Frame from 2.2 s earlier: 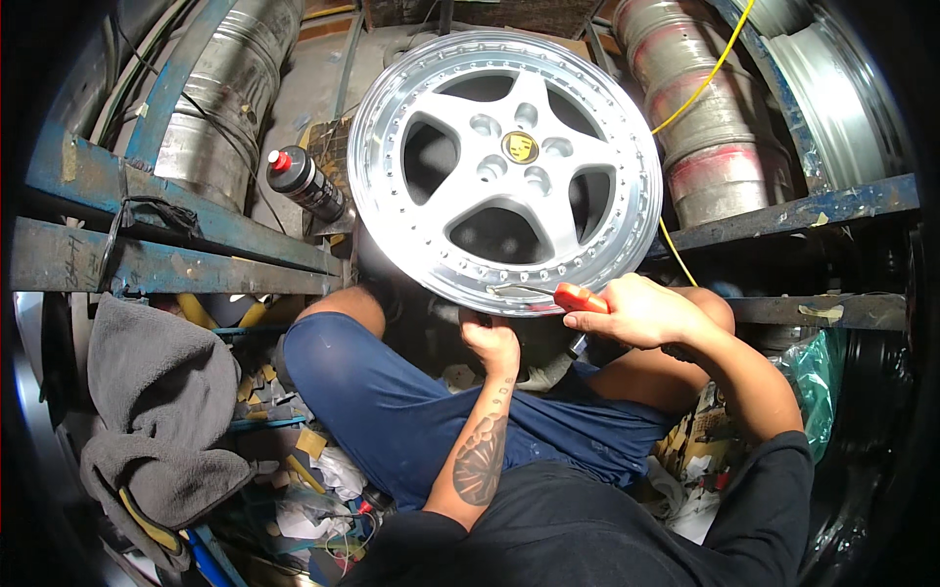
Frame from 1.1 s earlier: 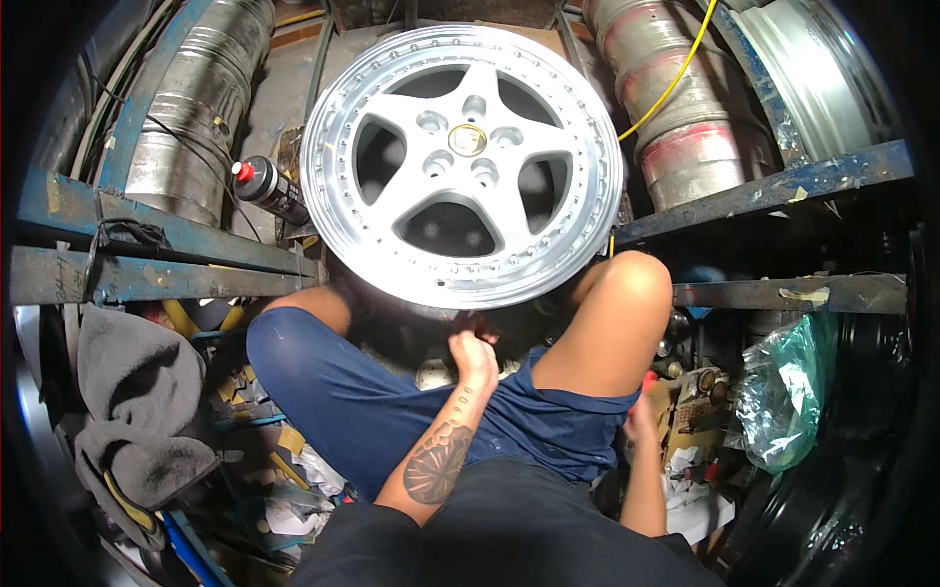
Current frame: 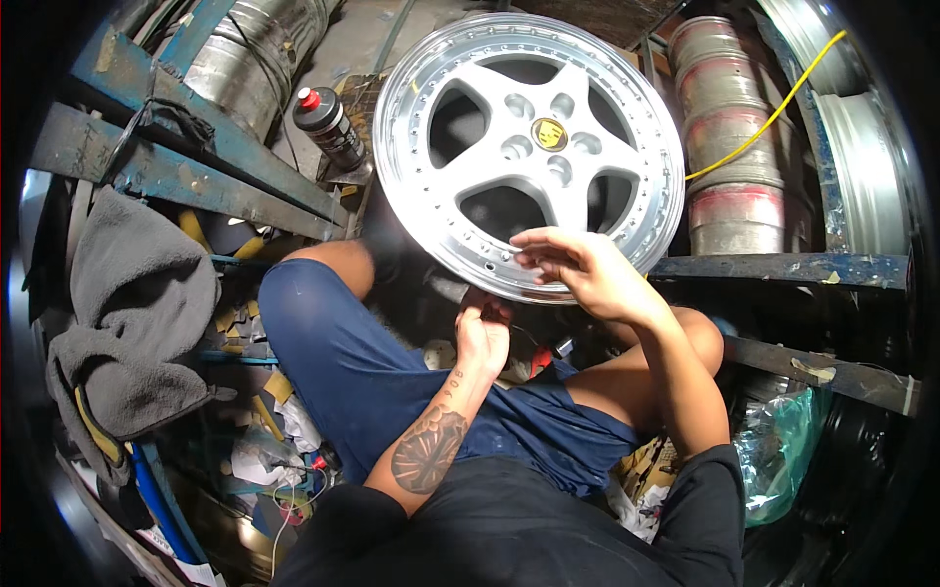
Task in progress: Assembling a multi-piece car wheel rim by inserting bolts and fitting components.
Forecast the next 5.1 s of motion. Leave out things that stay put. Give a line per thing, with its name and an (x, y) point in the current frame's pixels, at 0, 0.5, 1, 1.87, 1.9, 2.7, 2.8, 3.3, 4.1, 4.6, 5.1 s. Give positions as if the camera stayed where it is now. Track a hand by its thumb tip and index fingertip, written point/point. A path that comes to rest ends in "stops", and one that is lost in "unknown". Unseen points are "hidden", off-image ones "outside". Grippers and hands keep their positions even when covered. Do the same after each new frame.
small metal nut: hidden (518, 252) (514, 265) (515, 271) (515, 272) (508, 250) (499, 254) (498, 255) hidden hidden hidden
right hand: (547, 265)/(518, 244) (527, 255)/(518, 245) (527, 266)/(521, 257) (528, 287)/(529, 273) (526, 287)/(529, 273) (522, 257)/(519, 246) (513, 260)/(512, 247) (510, 259)/(507, 250) (517, 268)/(507, 260) (510, 270)/(503, 263) (509, 265)/(510, 258)

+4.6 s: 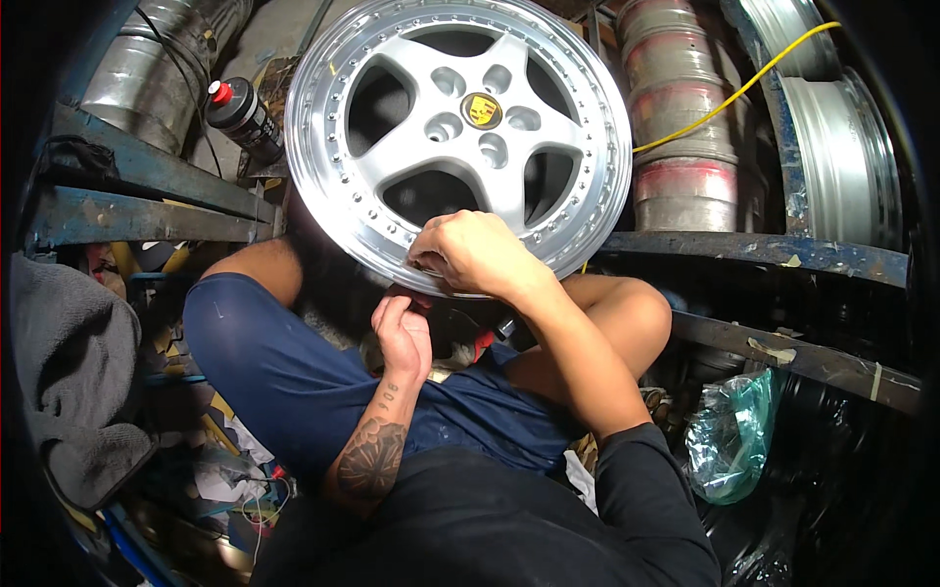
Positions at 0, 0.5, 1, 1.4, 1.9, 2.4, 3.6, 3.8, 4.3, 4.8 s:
left hand: (402, 293)/(408, 283) (410, 293)/(413, 277) (414, 296)/(416, 272) (417, 297)/(416, 272) (406, 294)/(411, 279) (352, 358)/(403, 298) (409, 297)/(415, 281) (409, 298)/(414, 275) (419, 299)/(424, 275) (430, 304)/(428, 271)
right hand: (434, 261)/(425, 255) (432, 258)/(432, 249) (430, 259)/(429, 249) (434, 255)/(430, 249) (431, 252)/(411, 235) (465, 344)/(450, 326) (447, 251)/(440, 238) (436, 254)/(435, 243) (461, 246)/(442, 228) (444, 252)/(443, 234)

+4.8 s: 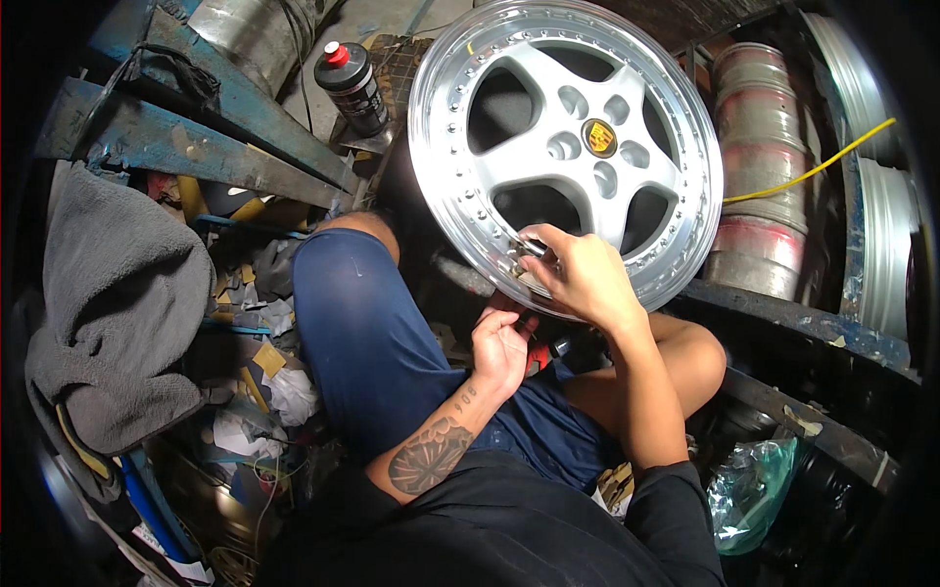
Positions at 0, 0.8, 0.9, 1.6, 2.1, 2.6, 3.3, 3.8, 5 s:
left hand: (512, 313)/(514, 280) (505, 294)/(509, 283) (490, 285)/(500, 278) (490, 269)/(501, 262) (484, 264)/(499, 256) (482, 263)/(499, 262) (494, 278)/(514, 268) (488, 276)/(513, 268) (484, 264)/(507, 257)
right hand: (540, 268)/(541, 249) (530, 268)/(546, 259) (527, 260)/(548, 255) (515, 253)/(521, 244) (523, 265)/(521, 257) (512, 257)/(504, 239) (521, 270)/(517, 260) (512, 271)/(511, 258) (517, 263)/(514, 254)

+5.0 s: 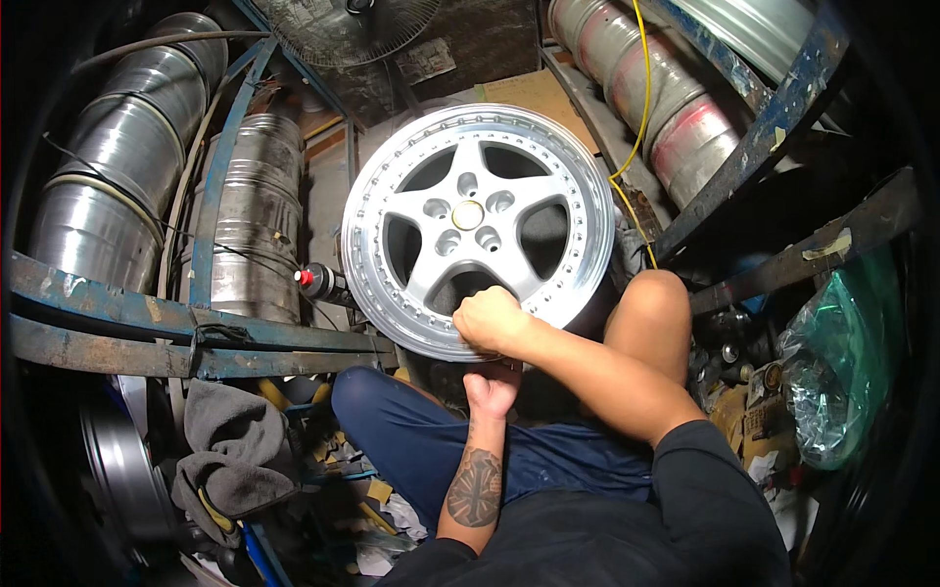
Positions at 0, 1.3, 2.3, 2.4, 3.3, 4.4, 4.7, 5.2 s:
left hand: (479, 348)/(491, 333) (478, 357)/(491, 339) (475, 357)/(489, 339) (477, 358)/(493, 339) (475, 369)/(496, 350) (472, 362)/(490, 339) (509, 358)/(523, 342) (523, 347)/(544, 349)
right hand: (481, 335)/(480, 329) (480, 338)/(474, 331) (473, 337)/(473, 336) (472, 337)/(474, 338) (481, 175)/(481, 156) (503, 181)/(484, 184) (523, 207)/(499, 195) (531, 215)/(515, 202)

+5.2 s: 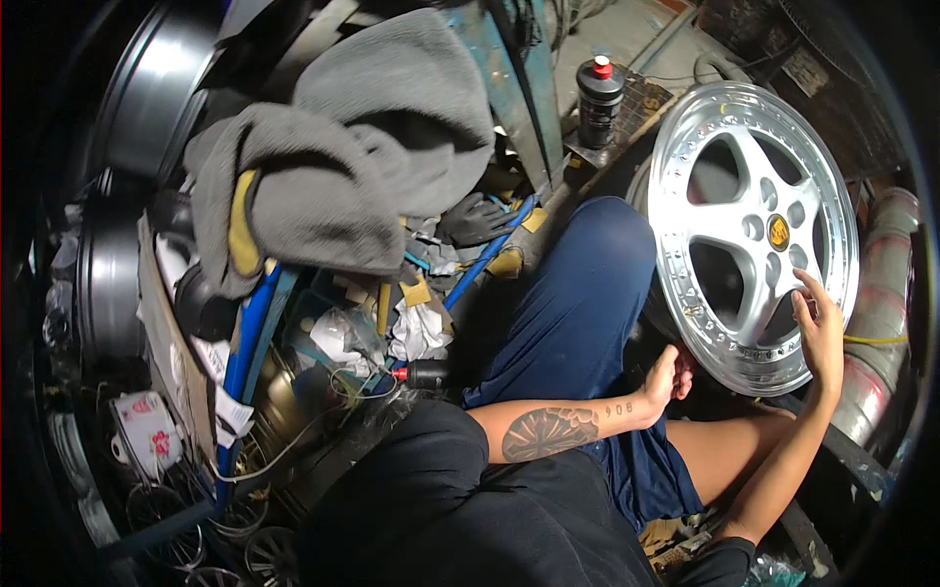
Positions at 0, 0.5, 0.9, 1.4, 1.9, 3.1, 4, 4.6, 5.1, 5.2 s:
small piece of gray and yellow sandpaper: hidden hidden (405, 258) (486, 279) (680, 307) (797, 272) (784, 259) (796, 267) (809, 256) (814, 251)
left hand: (678, 344)/(687, 366) (534, 306)/(536, 310) (417, 254)/(406, 258) (468, 286)/(464, 279) (670, 294)/(645, 217) (790, 252)/(808, 251) (779, 225)/(781, 222) (794, 258)/(799, 250) (808, 242)/(803, 234) (807, 240)/(804, 229)
right hand: (799, 297)/(800, 272) (792, 279)/(791, 251) (776, 279)/(776, 254) (708, 326)/(703, 285) (702, 332)/(712, 296) (805, 283)/(805, 279) (813, 262)/(806, 253) (804, 258)/(793, 253) (813, 255)/(804, 244) (815, 254)/(803, 242)

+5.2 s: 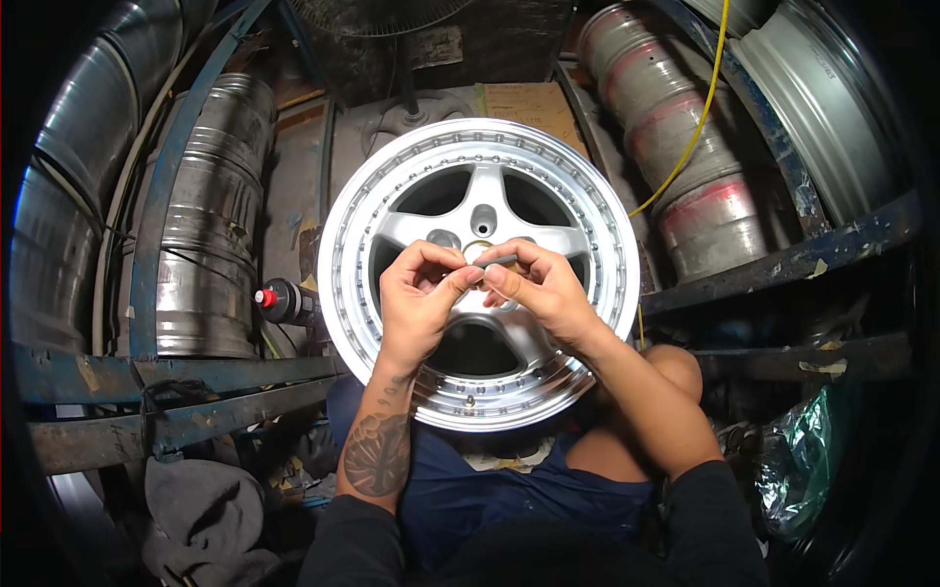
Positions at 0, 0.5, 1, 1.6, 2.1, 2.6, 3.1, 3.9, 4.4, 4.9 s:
small piece of gray and yellow sandpaper: (493, 267) (494, 261) (493, 267) (496, 209) hidden hidden hidden hidden hidden (550, 215)
left hand: (476, 271)/(465, 266) (480, 279)/(473, 259) (487, 274)/(481, 252) (420, 213)/(394, 183) (371, 199)/(374, 181) (359, 202)/(365, 183) (352, 203)/(360, 186) (361, 207)/(366, 188) (362, 204)/(367, 186) (401, 210)/(405, 193)
right hand: (493, 273)/(481, 268) (497, 269)/(488, 259) (512, 271)/(500, 261) (515, 206)/(511, 196) (506, 209)/(492, 199) (502, 213)/(489, 204) (501, 213)/(492, 207) (495, 218)/(498, 217) (493, 219)/(490, 213) (569, 220)/(570, 213)

